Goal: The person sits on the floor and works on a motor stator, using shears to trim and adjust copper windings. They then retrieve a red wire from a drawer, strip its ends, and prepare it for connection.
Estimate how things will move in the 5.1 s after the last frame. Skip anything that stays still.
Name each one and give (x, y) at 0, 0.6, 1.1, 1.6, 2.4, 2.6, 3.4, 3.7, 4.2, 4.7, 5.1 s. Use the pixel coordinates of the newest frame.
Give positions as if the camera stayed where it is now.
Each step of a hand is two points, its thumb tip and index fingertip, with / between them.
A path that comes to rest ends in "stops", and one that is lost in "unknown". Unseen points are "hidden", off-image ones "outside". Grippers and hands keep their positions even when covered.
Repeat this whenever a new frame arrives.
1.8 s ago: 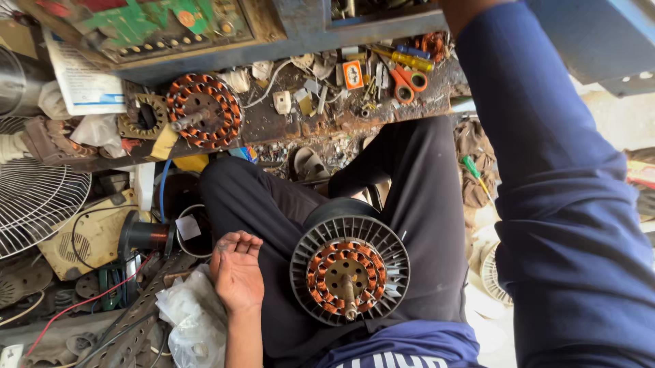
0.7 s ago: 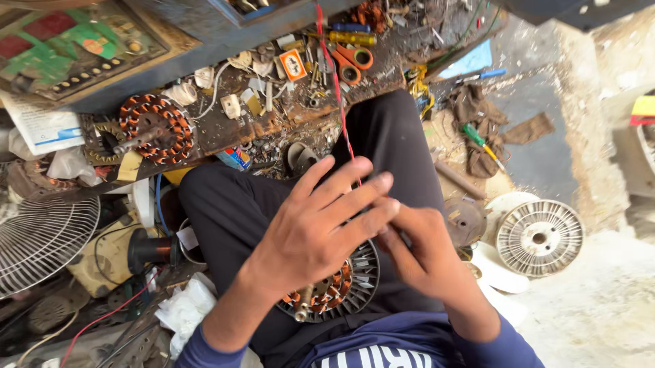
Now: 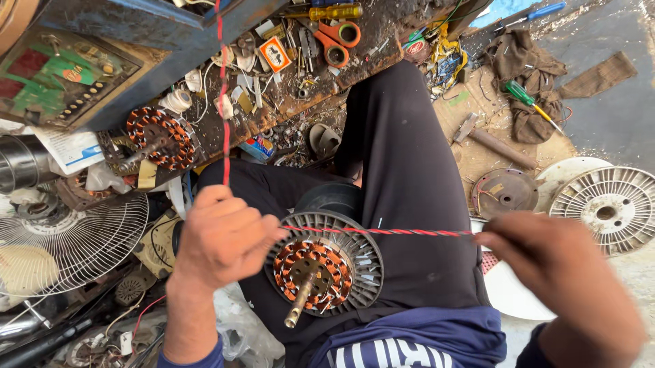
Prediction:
red twisted wire: (292, 228) (261, 200) (178, 227) (174, 223) (182, 223) (190, 228) (340, 102) (326, 105) (327, 106) (321, 108) (316, 103)
yellow and green wire: hidden hidden hidden hidden (255, 8) (259, 23) (285, 78) (284, 81) (282, 84) (281, 84) (283, 77)
left hand: (284, 231)/(264, 230) (278, 222)/(281, 214) (208, 273)/(201, 273) (187, 280)/(184, 279) (202, 278)/(198, 275) (205, 273)/(204, 271) (313, 120)/(315, 112) (308, 119)/(310, 108) (306, 118)/(307, 107) stops
right hand: (483, 244)/(491, 239) (303, 214)/(308, 209) unknown

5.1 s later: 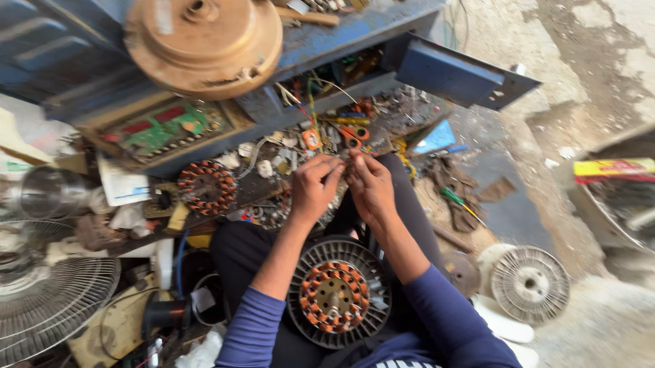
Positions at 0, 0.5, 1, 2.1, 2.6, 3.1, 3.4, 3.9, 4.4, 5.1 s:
red twisted wire: (345, 162) (351, 159) (343, 158) (346, 157) (346, 161) (350, 166) (346, 165) (317, 144) (325, 159) (330, 168)
yellow and green wire: (323, 143) (332, 144) (352, 151) (358, 165) (359, 166) (356, 166) (349, 172) (343, 164) (344, 169) (336, 159)
left hand: (341, 166)/(340, 161) (346, 168)/(345, 161) (341, 162)/(340, 158) (343, 162)/(344, 160) (345, 164)/(343, 163) (347, 167)/(344, 167) (343, 168)/(339, 168) (318, 151)/(320, 149) (342, 164)/(342, 164) (336, 172)/(331, 178)
right hand: (359, 158)/(349, 152) (368, 157)/(358, 157) (356, 165)/(353, 159) (356, 171)/(356, 164) (356, 169)/(357, 164) (358, 166)/(358, 162) (358, 168)/(356, 167) (364, 169)/(362, 171) (355, 175)/(353, 172) (345, 199)/(344, 194)

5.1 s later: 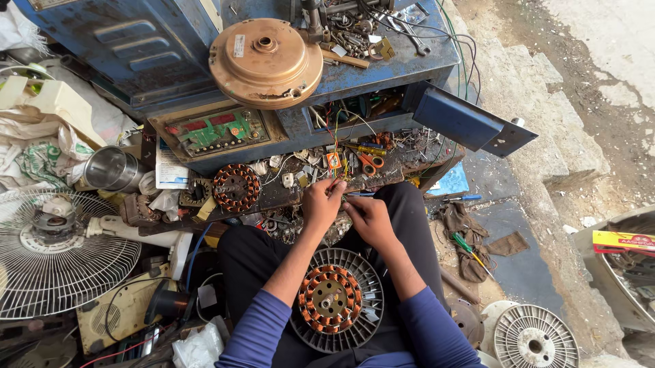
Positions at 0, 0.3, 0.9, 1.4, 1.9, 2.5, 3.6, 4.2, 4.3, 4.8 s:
red twisted wire: (338, 179) (341, 182) (352, 188) (346, 185) (332, 164) (352, 174) (365, 183) (376, 179) (377, 181) (369, 183)
yellow and green wire: (344, 172) (331, 173) (351, 178) (343, 180) (347, 182) (350, 180) (357, 178) (369, 178) stops
left hand: (342, 184)/(338, 190) (347, 184)/(344, 184) (340, 185)/(340, 182) (345, 176)/(352, 164) (325, 165)/(330, 161) (343, 179)/(345, 175) (362, 184)/(363, 180) (369, 182)/(370, 178) (368, 183)/(366, 185) (358, 179)/(360, 180)
right hand: (346, 207)/(345, 203) (346, 207)/(347, 201) (369, 178)/(366, 179) (345, 199)/(346, 193) (369, 182)/(362, 186) (360, 187)/(354, 181) (376, 182)/(373, 177) (391, 180)/(387, 177) (393, 181)/(388, 178) (394, 174)/(389, 176)

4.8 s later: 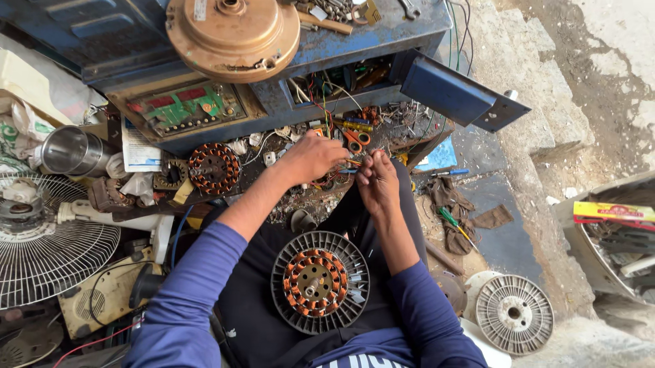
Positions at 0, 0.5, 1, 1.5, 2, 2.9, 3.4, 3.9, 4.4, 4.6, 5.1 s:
orange-handled scissors: (352, 139) (352, 139) (352, 139) (352, 139) (352, 139) (356, 142) (345, 183) (324, 153) (322, 139) (324, 134) (326, 133)
red twisted wire: (353, 164) (353, 154) (355, 152) (344, 155) (346, 154) (341, 132) (323, 121) (336, 130) (327, 118) stops
yellow and green wire: (353, 160) (354, 152) (357, 150) (344, 153) (345, 152) (351, 122) (346, 109) (339, 123) (341, 124) (339, 125) (319, 117)
left hand: (341, 159)/(343, 160) (338, 135)/(330, 135) (334, 130)/(333, 128) (321, 133)/(317, 134) (317, 131)/(317, 133) (320, 123)/(316, 130) (316, 118)/(318, 123) (316, 122)/(318, 128) (312, 115)/(311, 125) (319, 116)/(324, 124) (316, 116)/(320, 125)
right hand: (380, 154)/(374, 155) (385, 162)/(381, 166) (390, 161)/(386, 166) (378, 162)/(376, 166) (380, 164)/(377, 169) (360, 148)/(358, 136) (347, 199)/(348, 185) (318, 162)/(316, 155) (323, 150)/(317, 154) (322, 143)/(319, 151) (321, 141)/(320, 147)

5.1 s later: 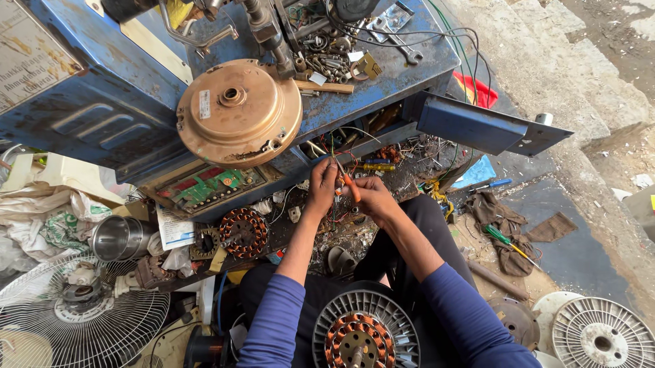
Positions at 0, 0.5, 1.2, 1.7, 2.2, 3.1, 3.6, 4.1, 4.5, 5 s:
orange-handled scissors: (348, 181) (346, 178) (381, 177) (421, 226) outside outside outside outside outside outside
red twisted wire: (342, 164) (338, 173) (331, 217) outside outside outside outside outside outside outside
yellow and green wire: (337, 166) (334, 166) (344, 183) outside outside outside outside outside outside outside
left hand: (334, 165)/(340, 172) (333, 166)/(345, 159) (331, 187)/(339, 183) outside/(268, 349) outside outside outside outside outside outside
right hand: (344, 190)/(345, 196) (349, 183)/(348, 193) (383, 185)/(392, 185) (438, 238)/(426, 217) outside outside outside outside outside outside

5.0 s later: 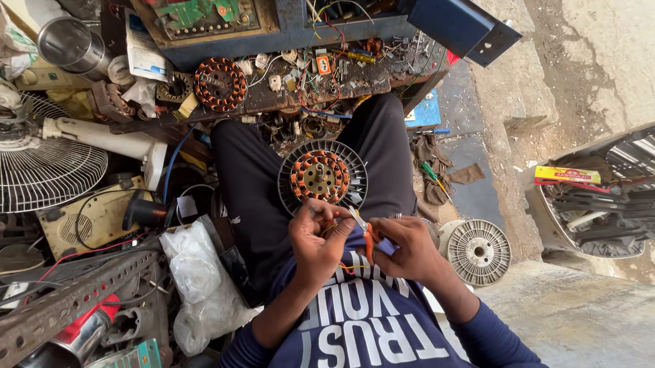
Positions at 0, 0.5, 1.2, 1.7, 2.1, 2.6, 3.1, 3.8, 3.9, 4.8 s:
orange-handled scissors: (366, 231) (368, 234) (367, 178) (358, 194) stops
red twisted wire: (333, 227) (334, 229) (330, 226) (329, 233) (332, 233) (345, 237) (353, 225) (367, 243) (362, 242) (352, 224)
yellow and green wire: (341, 225) (347, 221) (346, 222) (335, 231) (336, 233) (341, 240) (344, 232) (356, 249) (345, 245) (348, 281)
left hand: (352, 218)/(334, 220) (354, 219)/(341, 228) (348, 218)/(333, 220) (350, 221)/(332, 225) (354, 221)/(341, 228) (359, 228)/(343, 219) (359, 229)/(355, 219) (363, 241)/(361, 241) (358, 240)/(356, 243) (351, 226)/(352, 231)
right hand: (374, 247)/(367, 229) (376, 250)/(369, 218) (366, 185)/(377, 188) (358, 196)/(357, 190) (384, 203)/(383, 208) (368, 244)/(368, 220) (363, 223)/(367, 220) (368, 229)/(376, 245) (373, 232)/(372, 249) (364, 229)/(363, 225)

